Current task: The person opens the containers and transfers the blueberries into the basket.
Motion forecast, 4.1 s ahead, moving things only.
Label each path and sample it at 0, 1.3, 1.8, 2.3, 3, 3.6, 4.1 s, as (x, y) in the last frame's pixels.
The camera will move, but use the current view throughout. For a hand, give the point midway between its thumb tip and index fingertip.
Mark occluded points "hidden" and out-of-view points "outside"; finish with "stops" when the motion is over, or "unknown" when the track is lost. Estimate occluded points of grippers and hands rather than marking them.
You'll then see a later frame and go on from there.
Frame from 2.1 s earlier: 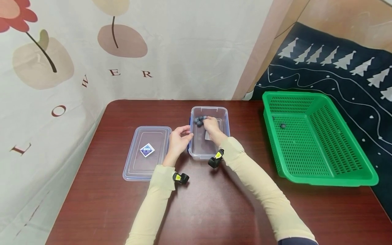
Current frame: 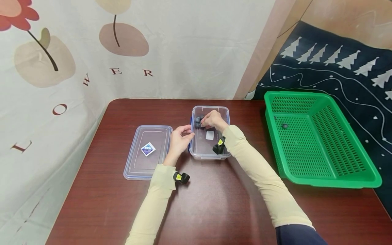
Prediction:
blueberry: (202, 125) (232, 101) (273, 98) (296, 108) hidden hidden hidden
right hand: (196, 125) (229, 99) (268, 95) (294, 107) (296, 114) (265, 97) (229, 96)

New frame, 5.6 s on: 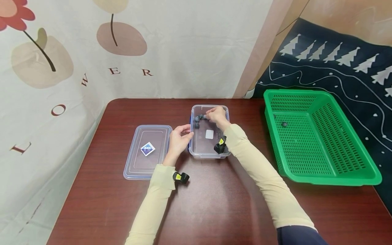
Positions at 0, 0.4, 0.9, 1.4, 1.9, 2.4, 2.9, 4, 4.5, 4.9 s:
blueberry: (205, 117) (204, 118) (203, 119) (202, 118) (208, 109) (226, 99) (247, 97) (306, 112) hidden hidden
right hand: (200, 115) (199, 118) (197, 118) (197, 117) (203, 108) (221, 97) (244, 96) (301, 111) (295, 107) (268, 98)

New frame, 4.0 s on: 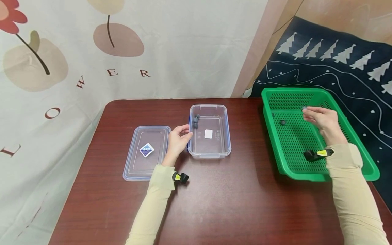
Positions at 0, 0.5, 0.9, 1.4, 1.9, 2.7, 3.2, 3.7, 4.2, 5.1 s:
blueberry: (195, 125) (195, 125) (195, 125) (195, 125) (195, 125) (195, 125) (195, 125) (196, 126) (196, 123) (227, 102)
right hand: (299, 109) (293, 105) (266, 97) (236, 96) (212, 103) (192, 119) (190, 125) (190, 127) (191, 123) (224, 100)

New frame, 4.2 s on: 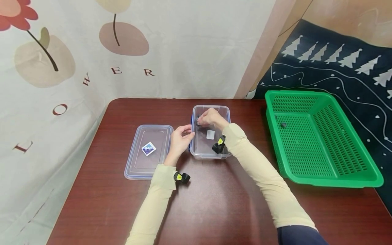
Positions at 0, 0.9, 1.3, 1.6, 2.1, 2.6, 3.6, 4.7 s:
blueberry: (199, 123) (231, 103) (257, 101) (277, 101) (305, 109) (309, 120) hidden (283, 133)
right hand: (193, 123) (228, 101) (253, 98) (275, 98) (304, 107) (307, 119) (255, 98) (202, 108)

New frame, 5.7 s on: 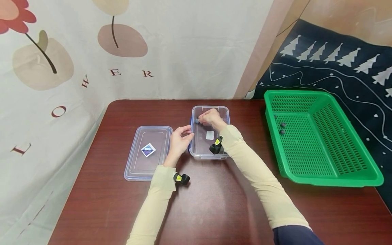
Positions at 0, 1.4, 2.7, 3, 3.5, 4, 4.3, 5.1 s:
blueberry: (197, 120) (199, 123) (211, 110) (224, 104) (259, 97) (293, 101) (304, 109) (283, 128)
right hand: (193, 120) (193, 124) (205, 110) (219, 104) (253, 97) (289, 101) (300, 109) (302, 113)

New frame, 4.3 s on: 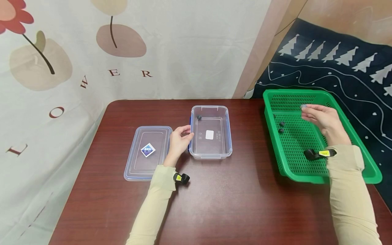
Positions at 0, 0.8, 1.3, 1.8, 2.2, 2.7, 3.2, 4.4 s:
blueberry: (303, 108) (282, 127) stops
right hand: (299, 108) (301, 112) (266, 98) (227, 97) (209, 102) (196, 112) stops

